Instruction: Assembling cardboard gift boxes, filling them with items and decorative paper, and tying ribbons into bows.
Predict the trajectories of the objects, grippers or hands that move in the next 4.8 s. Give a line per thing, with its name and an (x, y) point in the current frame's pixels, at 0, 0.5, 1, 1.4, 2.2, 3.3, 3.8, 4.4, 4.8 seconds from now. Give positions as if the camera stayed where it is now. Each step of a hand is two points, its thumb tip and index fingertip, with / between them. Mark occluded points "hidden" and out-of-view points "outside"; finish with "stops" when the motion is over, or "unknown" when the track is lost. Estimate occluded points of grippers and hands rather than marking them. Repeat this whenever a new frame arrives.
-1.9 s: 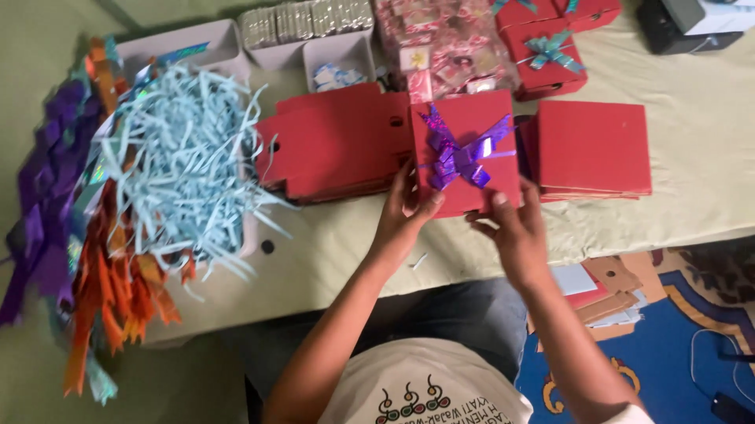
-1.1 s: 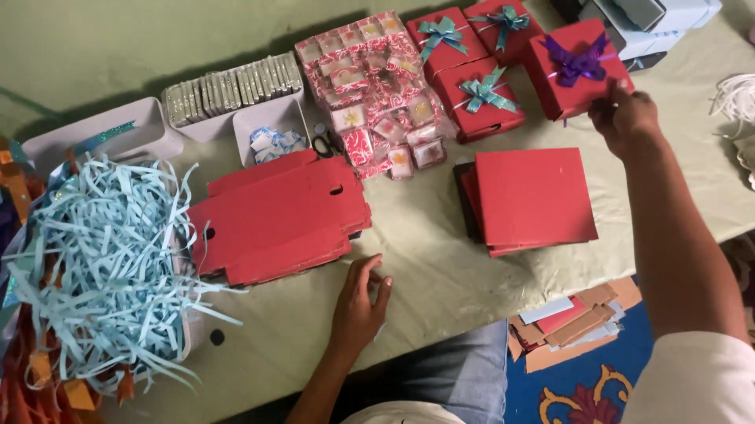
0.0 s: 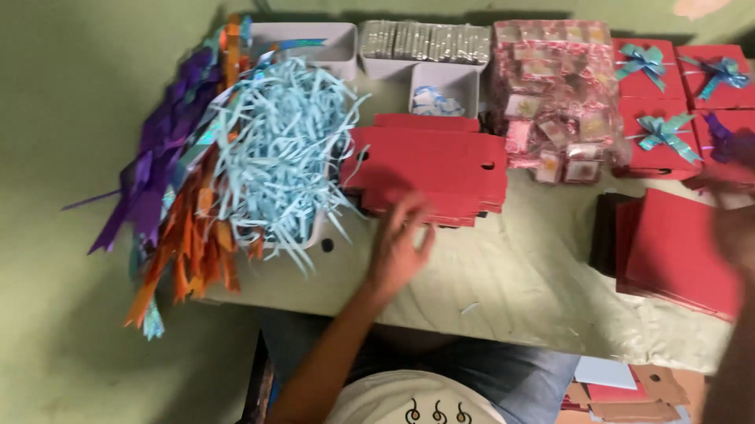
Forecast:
red and brown foldable cardboard tray: (425, 164) (425, 164) (425, 164) (427, 174) (426, 172) (436, 163) (433, 162) (450, 205) (432, 259)
left hand: (435, 231)/(433, 211) (406, 222)/(411, 196) (393, 221)/(395, 184) (370, 213)/(388, 194) (363, 210)/(383, 194) (377, 220)/(385, 177) (370, 203)/(370, 171) (367, 205)/(363, 197) (369, 232)/(358, 205)
right hand: (706, 182)/(710, 153) (465, 229)/(461, 204) (466, 222)/(465, 191) (463, 230)/(462, 205) (487, 191)/(510, 176) (515, 175)/(518, 148) (501, 198)/(506, 169) (594, 226)/(558, 213) (518, 258)/(520, 262)

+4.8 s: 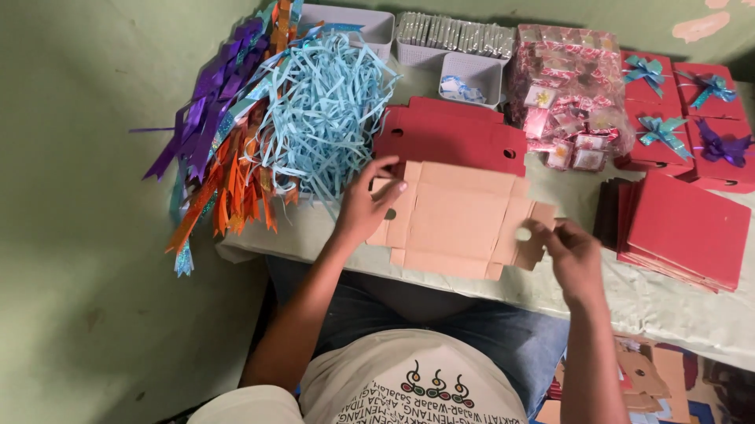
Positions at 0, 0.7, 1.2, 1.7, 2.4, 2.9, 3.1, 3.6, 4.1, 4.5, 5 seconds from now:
red and brown foldable cardboard tray: (458, 220) (446, 251) (445, 250) (449, 251) (451, 248) (447, 244) (446, 243) (451, 229) stops
left hand: (404, 186)/(394, 161) (412, 218)/(409, 195) (411, 214)/(407, 210) (419, 222)/(418, 205) (422, 229)/(419, 203) (392, 243)/(418, 200) (387, 266)/(419, 203) (404, 262)/(419, 188) (406, 253)/(418, 191) stops
right hand: (537, 227)/(539, 231) (486, 235)/(498, 222) (488, 232)/(496, 228) (487, 236)/(493, 223) (460, 309)/(491, 222) (475, 284)/(489, 228) (471, 283)/(488, 232) (479, 271)/(489, 231) (491, 268)/(504, 221) (492, 273)/(511, 211) (489, 273)/(489, 206)

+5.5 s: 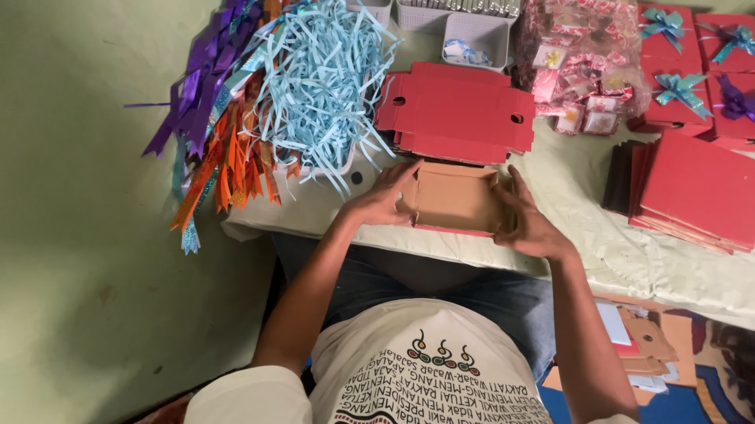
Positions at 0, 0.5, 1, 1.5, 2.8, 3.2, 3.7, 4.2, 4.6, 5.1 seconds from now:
red and brown foldable cardboard tray: (454, 199) (456, 200) (457, 202) (454, 204) (454, 205) (454, 205) (456, 202) (464, 223) (478, 236) (476, 236)
left hand: (410, 224)/(423, 160) (404, 223)/(422, 163) (405, 223)/(422, 164) (407, 224)/(423, 164) (406, 221)/(425, 165) (407, 222)/(425, 165) (409, 222)/(425, 164) (442, 199)/(442, 174) (469, 198)/(476, 186) (461, 197)/(469, 192)
right hand: (495, 241)/(493, 188) (500, 235)/(498, 180) (498, 218)/(535, 173) (493, 247)/(500, 175) (470, 252)/(488, 218) (472, 256)/(483, 231) (472, 249)/(492, 216) (510, 216)/(512, 207) (506, 208)/(504, 192) (502, 207)/(502, 198)

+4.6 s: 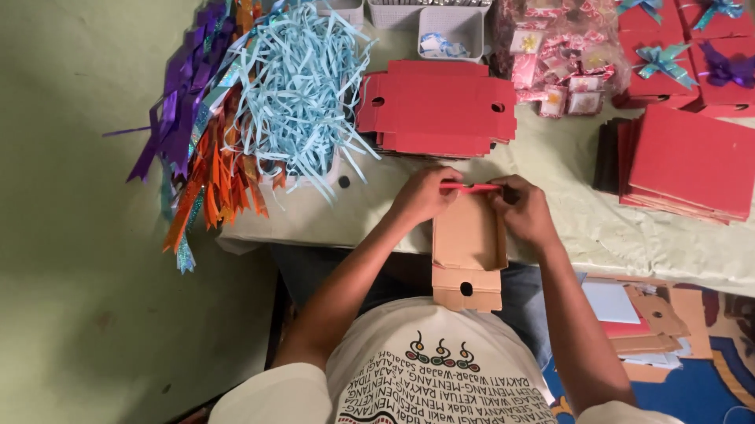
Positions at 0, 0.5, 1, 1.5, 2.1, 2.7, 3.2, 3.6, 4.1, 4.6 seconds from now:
red and brown foldable cardboard tray: (467, 228) (465, 229) (465, 227) (468, 222) (467, 211) (463, 189) (452, 160) (461, 146) (447, 142) (455, 149)
left hand: (454, 192)/(461, 179) (448, 192)/(455, 185) (448, 193)/(454, 186) (458, 177)/(454, 178) (446, 167)/(441, 163) (432, 195)/(424, 171) (405, 168)/(409, 157) (429, 190)/(420, 165) (415, 180)/(405, 164) (432, 201)/(415, 180)
right hand: (493, 198)/(489, 182) (489, 197)/(487, 188) (487, 198)/(488, 190) (489, 174)/(483, 181) (503, 171)/(497, 176) (523, 189)/(516, 181) (477, 208)/(475, 183) (490, 191)/(500, 175) (471, 215)/(482, 174) (478, 196)/(492, 179)

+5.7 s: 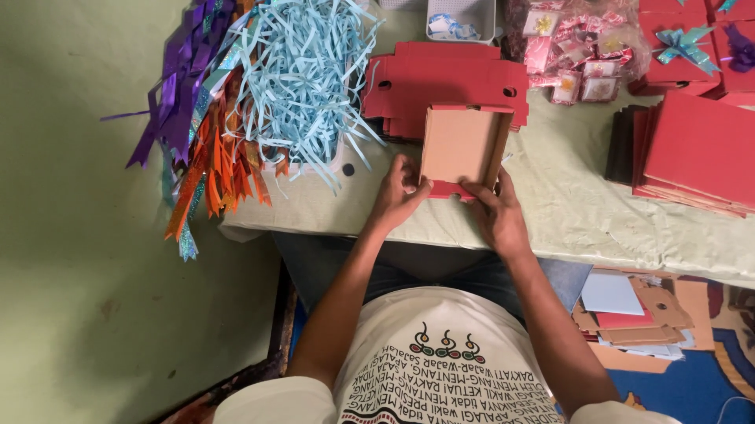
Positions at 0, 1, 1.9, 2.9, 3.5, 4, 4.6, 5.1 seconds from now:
red and brown foldable cardboard tray: (464, 147) (450, 161) (457, 156) (451, 174) (471, 157) (470, 154) (452, 141) (419, 94)
left hand: (432, 184)/(421, 170) (434, 189)/(426, 172) (449, 206)/(429, 163) (429, 195)/(427, 184) (446, 207)/(437, 177) (450, 203)/(438, 181) (435, 184)/(405, 147) (413, 137)/(376, 116)
right hand: (464, 198)/(462, 186) (457, 210)/(461, 194) (457, 207)/(462, 194) (452, 214)/(464, 197) (461, 208)/(502, 170) (464, 206)/(484, 172) (503, 185)/(517, 161) (649, 168)/(688, 159)

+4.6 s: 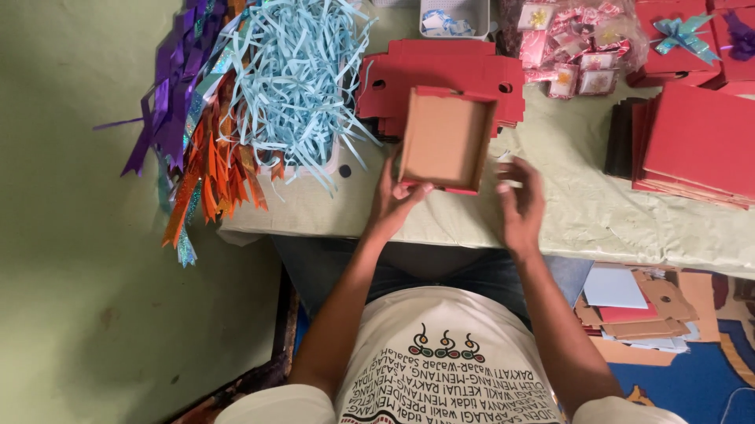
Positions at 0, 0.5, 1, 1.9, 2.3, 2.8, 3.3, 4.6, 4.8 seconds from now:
red and brown foldable cardboard tray: (447, 140) (414, 93) stops
red cardboard box sleeve: (702, 138) (702, 138) (702, 138) (548, 158) (488, 178) (471, 182) (481, 191) (486, 191) (483, 197)
left hand: (431, 184)/(401, 147) (408, 137)/(371, 117) (560, 185)/(557, 166) (510, 170)/(501, 148) (480, 202)/(446, 162) (458, 196)/(434, 169) (465, 201)/(455, 182) (409, 170)/(412, 167) (434, 174)/(441, 160)
right hand: (500, 183)/(514, 159) (648, 163)/(687, 153) (751, 192)/outside (575, 193)/(605, 170) (477, 207)/(509, 174) (503, 198)/(496, 179) (506, 187)/(502, 179) (502, 195)/(509, 181) (484, 212)/(523, 187)

